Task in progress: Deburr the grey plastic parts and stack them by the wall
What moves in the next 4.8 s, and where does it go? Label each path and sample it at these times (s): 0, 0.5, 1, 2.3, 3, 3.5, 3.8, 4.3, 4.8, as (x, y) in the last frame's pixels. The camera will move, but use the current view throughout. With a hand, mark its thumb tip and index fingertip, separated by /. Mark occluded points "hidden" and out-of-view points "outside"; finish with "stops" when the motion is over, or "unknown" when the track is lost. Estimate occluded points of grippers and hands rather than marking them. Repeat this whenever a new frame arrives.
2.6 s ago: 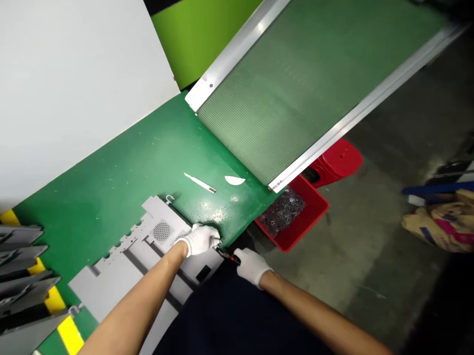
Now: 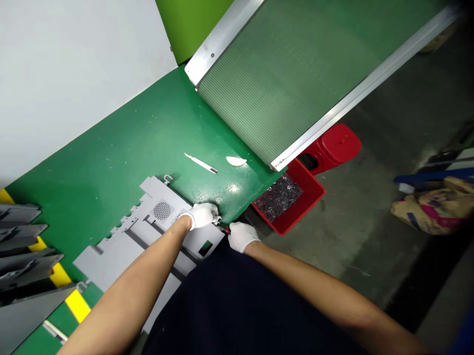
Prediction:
grey plastic panel: (148, 251) (148, 252) (153, 247) (175, 230) (157, 244) (152, 241) (152, 243) (152, 247) (142, 234)
black and red side cutters: (224, 230) (223, 229) (223, 225) (258, 219) (192, 199) (189, 193) (191, 190) (190, 191) (236, 202)
left hand: (219, 219)/(216, 219) (219, 215)/(215, 215) (213, 217)/(214, 218) (175, 169)/(166, 172) (189, 181)/(188, 185) (190, 179)/(188, 184) (189, 179)/(187, 184) (189, 179)/(187, 183) (208, 164)/(207, 167)
right hand: (231, 236)/(232, 234) (231, 236)/(232, 234) (234, 233)/(232, 228) (255, 229)/(257, 232) (185, 202)/(197, 209) (185, 193)/(197, 205) (186, 194)/(199, 202) (185, 191)/(196, 201) (235, 203)/(237, 220)

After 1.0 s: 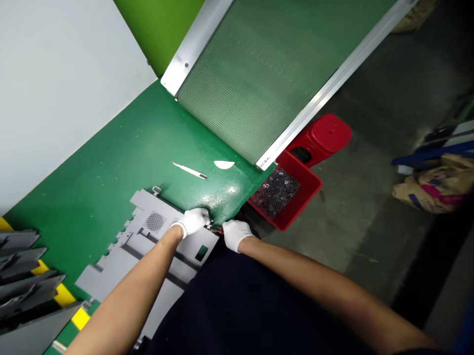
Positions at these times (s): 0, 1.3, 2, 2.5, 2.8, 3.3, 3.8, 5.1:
grey plastic panel: (144, 261) (167, 241) (149, 258) (143, 256) (143, 258) (143, 262) (133, 251) (143, 249)
black and red side cutters: (218, 230) (251, 220) (184, 207) (181, 202) (182, 199) (181, 200) (227, 206) (239, 209)
left hand: (206, 223)/(207, 225) (164, 180)/(156, 184) (179, 190)/(180, 195) (180, 189)/(179, 194) (178, 189)/(178, 193) (179, 189)/(178, 192) (193, 172)/(194, 175) (126, 270)/(118, 279)
right hand: (229, 237)/(227, 232) (249, 230)/(251, 233) (177, 212)/(190, 217) (176, 203)/(190, 213) (176, 204)/(192, 210) (175, 201)/(189, 209) (226, 207)/(230, 224) (237, 209)/(242, 223)

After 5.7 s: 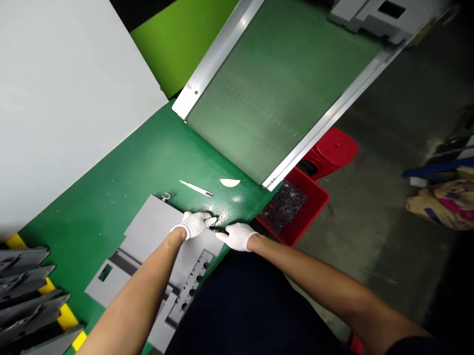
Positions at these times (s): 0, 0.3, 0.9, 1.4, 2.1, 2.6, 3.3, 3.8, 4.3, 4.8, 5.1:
grey plastic panel: (152, 271) (155, 269) (157, 271) (157, 276) (156, 280) (157, 277) (154, 272) (151, 279) (137, 287) (152, 269) (148, 268)
black and red side cutters: (219, 230) (220, 229) (219, 230) (218, 229) (222, 235) (219, 235) (255, 230) hidden hidden (176, 211) (174, 210)
left hand: (217, 219)/(209, 228) (217, 219)/(210, 225) (216, 219)/(210, 227) (215, 218)/(208, 226) (219, 224)/(213, 231) (219, 224)/(213, 231) (235, 208)/(232, 201) (186, 211)/(177, 208) (174, 209)/(169, 207) (175, 199)/(175, 204) (172, 198)/(171, 204)
right hand: (218, 237)/(229, 237) (219, 235)/(229, 237) (215, 234)/(228, 238) (215, 235)/(226, 236) (220, 242)/(230, 240) (217, 241)/(228, 242) (256, 233)/(256, 250) unknown

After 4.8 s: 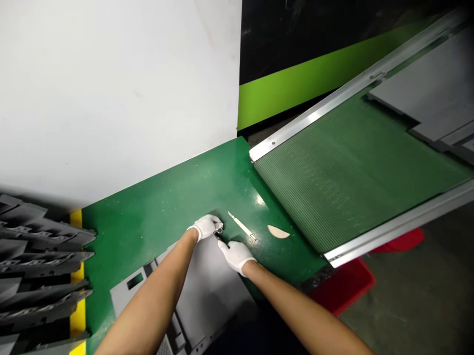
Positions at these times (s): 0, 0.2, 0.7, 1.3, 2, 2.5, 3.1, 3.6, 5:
grey plastic panel: (189, 301) (189, 300) (178, 306) (179, 308) (180, 305) (180, 305) (180, 304) (180, 304) (165, 353)
left hand: (223, 226)/(221, 231) (223, 225)/(219, 231) (220, 227)/(216, 232) (223, 227)/(218, 232) (223, 226)/(218, 228) (220, 224)/(216, 227) (223, 226)/(217, 227) (223, 226)/(217, 227) (228, 349)/(222, 312)

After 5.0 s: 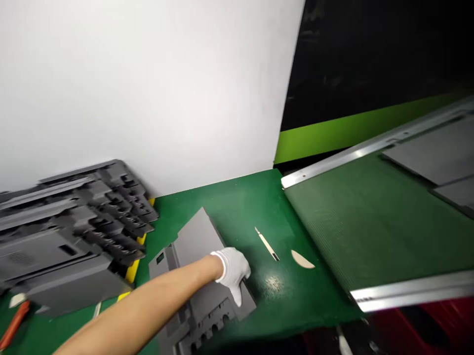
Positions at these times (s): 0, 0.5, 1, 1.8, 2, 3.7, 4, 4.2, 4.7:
grey plastic panel: (199, 291) outside (160, 292) (189, 301) (198, 307) (197, 310) (197, 310) (196, 306) (189, 276)
slim deburring knife: (267, 245) (267, 245) (264, 242) (263, 292) outside hidden hidden (229, 333) hidden
left hand: (240, 311)/(240, 286) (154, 259)/(142, 269) (164, 231)/(162, 219) (196, 217)/(195, 216) (196, 217)/(195, 214) (198, 223)/(197, 212) (197, 223)/(196, 213) (199, 217)/(197, 211) (186, 190)/(192, 191)

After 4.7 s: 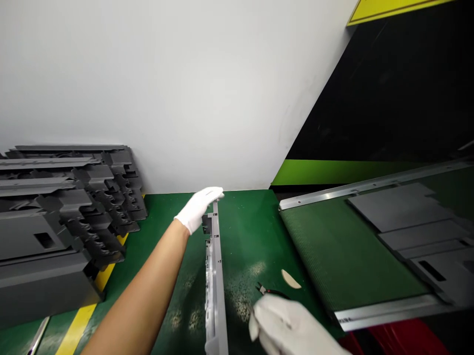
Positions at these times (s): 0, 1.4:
grey plastic panel: (215, 281) (219, 270)
left hand: (222, 193)/(222, 195) (228, 200)/(223, 207)

